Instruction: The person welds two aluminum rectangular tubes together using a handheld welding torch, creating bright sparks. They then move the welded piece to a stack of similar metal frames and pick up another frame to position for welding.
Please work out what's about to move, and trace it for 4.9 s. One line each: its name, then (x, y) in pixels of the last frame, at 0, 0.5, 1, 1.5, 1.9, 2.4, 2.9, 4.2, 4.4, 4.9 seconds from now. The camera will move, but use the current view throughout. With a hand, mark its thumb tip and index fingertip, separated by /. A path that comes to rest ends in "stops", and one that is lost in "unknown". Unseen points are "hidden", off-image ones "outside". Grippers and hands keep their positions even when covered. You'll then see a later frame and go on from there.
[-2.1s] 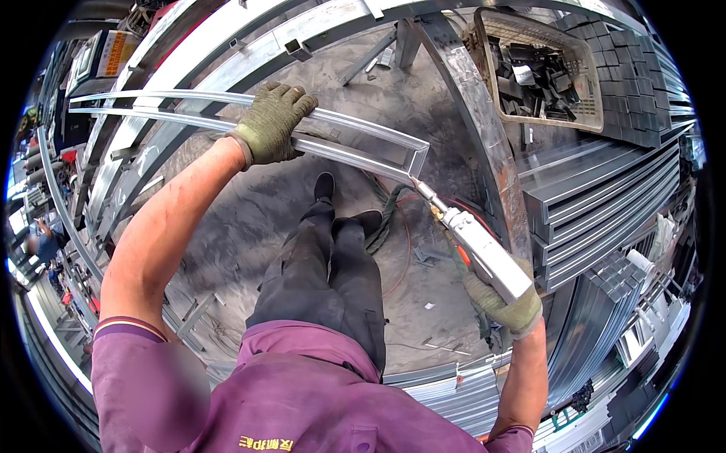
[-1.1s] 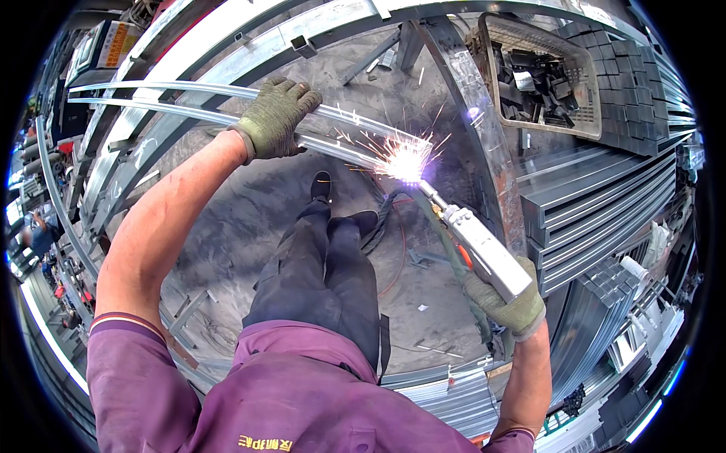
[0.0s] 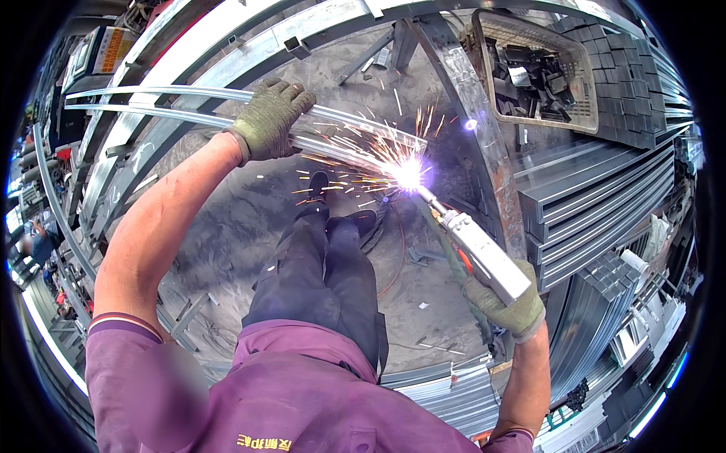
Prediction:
handheld welding torch with hose: (481, 251) (481, 254) (462, 262) (440, 259) (413, 252) (408, 249) (405, 248) (400, 243) stops
left hand: (293, 143)/(311, 99) (295, 143)/(312, 99) (294, 142)/(311, 101) (298, 138)/(317, 98) (303, 141)/(316, 100) (308, 140)/(317, 102) (308, 140)/(316, 101) (305, 143)/(317, 102) (308, 140)/(317, 102) (310, 139)/(318, 102)
right hand: (468, 289)/(474, 264) (468, 293)/(475, 268) (439, 293)/(449, 280) (395, 276)/(404, 269) (369, 261)/(373, 262) (362, 255)/(370, 256) (359, 252)/(368, 252) (356, 247)/(366, 248) stops

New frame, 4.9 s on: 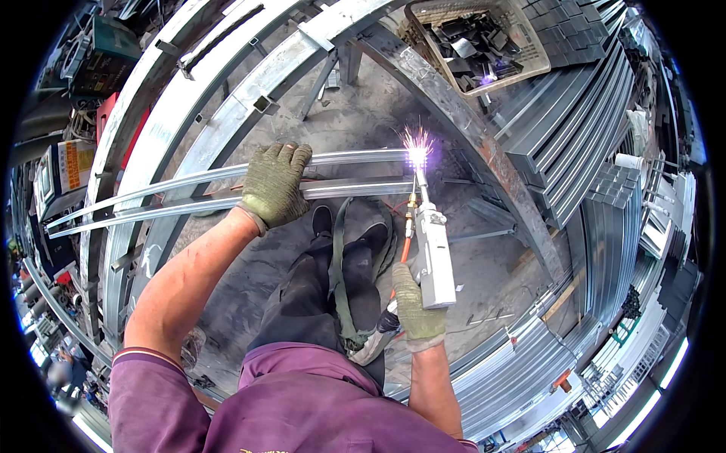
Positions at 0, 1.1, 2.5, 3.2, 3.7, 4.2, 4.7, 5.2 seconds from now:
long silver metal tube frame: (315, 159) (320, 153) (301, 161) (307, 152) (296, 176) (281, 183) stops
handheld welding torch with hose: (432, 249) (491, 268) (464, 255) (479, 246) (469, 220) (469, 215) stops
left hand: (313, 188)/(306, 151) (313, 188)/(309, 144) (287, 183)/(290, 134) (293, 175)/(295, 125) (284, 200)/(288, 142) (272, 212)/(279, 145) stops
right hand: (394, 270)/(404, 262) (447, 286)/(450, 279) (444, 276)/(447, 272) (456, 268)/(458, 264) (457, 245)/(456, 240) (464, 240)/(461, 240) (457, 240)/(456, 242) (456, 241)/(454, 243)

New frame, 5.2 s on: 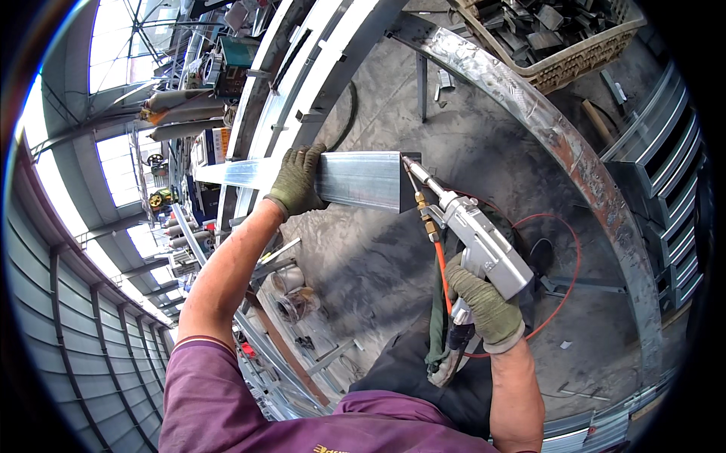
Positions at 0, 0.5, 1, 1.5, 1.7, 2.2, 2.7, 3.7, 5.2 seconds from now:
handheld welding torch with hose: (482, 240) (480, 241) (478, 243) (478, 247) (478, 248) (478, 251) (494, 261) (481, 251) (479, 255)
right hand: (451, 272)/(451, 274) (448, 272)/(450, 275) (445, 274)/(448, 276) (445, 277)/(447, 281) (445, 278)/(448, 281) (444, 282)/(447, 283) (455, 288)/(457, 287) (446, 283)/(448, 283) (447, 283)/(450, 289)

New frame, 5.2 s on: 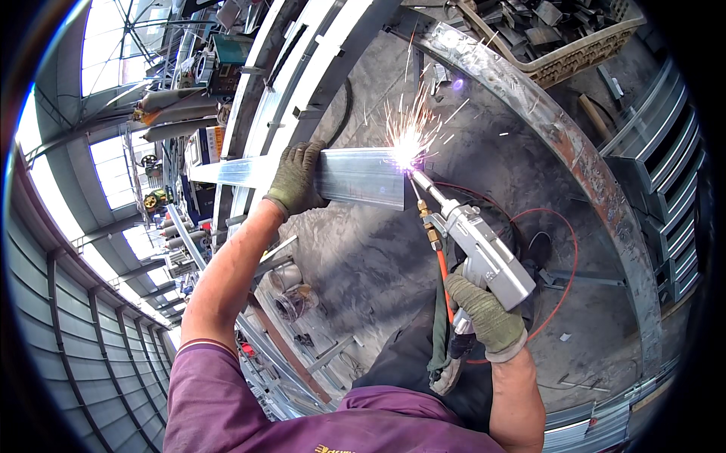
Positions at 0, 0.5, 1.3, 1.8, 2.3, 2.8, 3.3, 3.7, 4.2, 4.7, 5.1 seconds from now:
handheld welding torch with hose: (484, 251) (485, 254) (483, 260) (483, 263) (482, 266) (481, 269) (480, 272) (480, 275) (479, 278) (478, 281) (477, 284)
right hand: (453, 281)/(456, 286) (451, 284)/(454, 290) (450, 290)/(453, 294) (448, 295)/(452, 297) (448, 297)/(452, 301) (446, 302)/(452, 301) (444, 307)/(451, 304) (443, 307)/(451, 307) (445, 307)/(450, 312) (443, 312)/(449, 315) (443, 314)/(448, 318)

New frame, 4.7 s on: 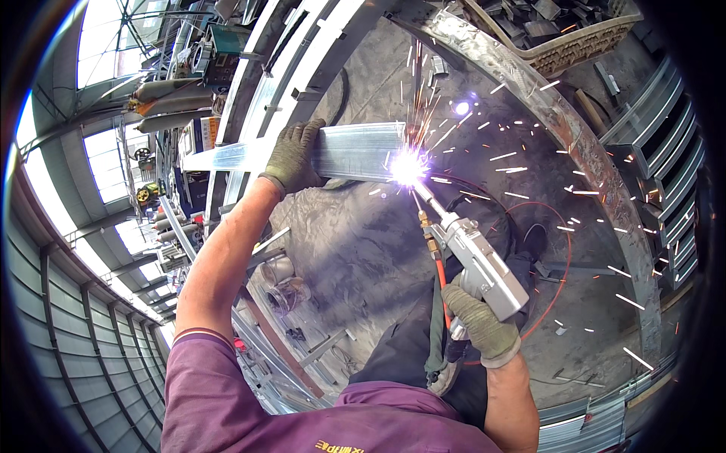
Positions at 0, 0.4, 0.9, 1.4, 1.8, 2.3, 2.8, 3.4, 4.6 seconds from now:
handheld welding torch with hose: (481, 262) (480, 264) (480, 269) (478, 273) (457, 288) (481, 272) (481, 266) (476, 267) (475, 273)
right hand: (445, 294)/(452, 297) (445, 296)/(451, 300) (446, 300)/(449, 304) (446, 305)/(449, 306) (435, 316)/(438, 315) (446, 305)/(448, 303) (442, 300)/(445, 296) (438, 299)/(442, 300) (439, 304)/(442, 305)

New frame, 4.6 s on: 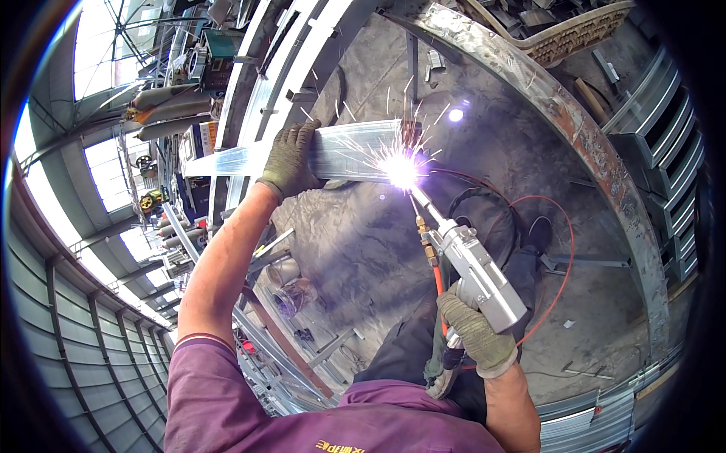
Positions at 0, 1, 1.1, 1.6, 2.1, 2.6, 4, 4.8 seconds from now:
long silver metal tube frame: (321, 153) (322, 152) (322, 152) (321, 153) (317, 155) (316, 159) (275, 152) (266, 182)
handheld welding torch with hose: (479, 272) (479, 276) (479, 277) (468, 277) (478, 276) (523, 269) (536, 259) (545, 261)
left hand: (318, 179)/(315, 122) (319, 178)/(316, 121) (319, 178)/(316, 121) (317, 178)/(315, 123) (316, 178)/(312, 120) (305, 167)/(302, 125) (333, 155)/(335, 127) (339, 190)/(337, 162)
right hand: (443, 304)/(446, 305) (444, 308)/(446, 310) (445, 308)/(448, 312) (439, 307)/(442, 306) (454, 303)/(456, 302) (493, 293)/(496, 293) (508, 279)/(507, 285) (515, 276)/(515, 283)

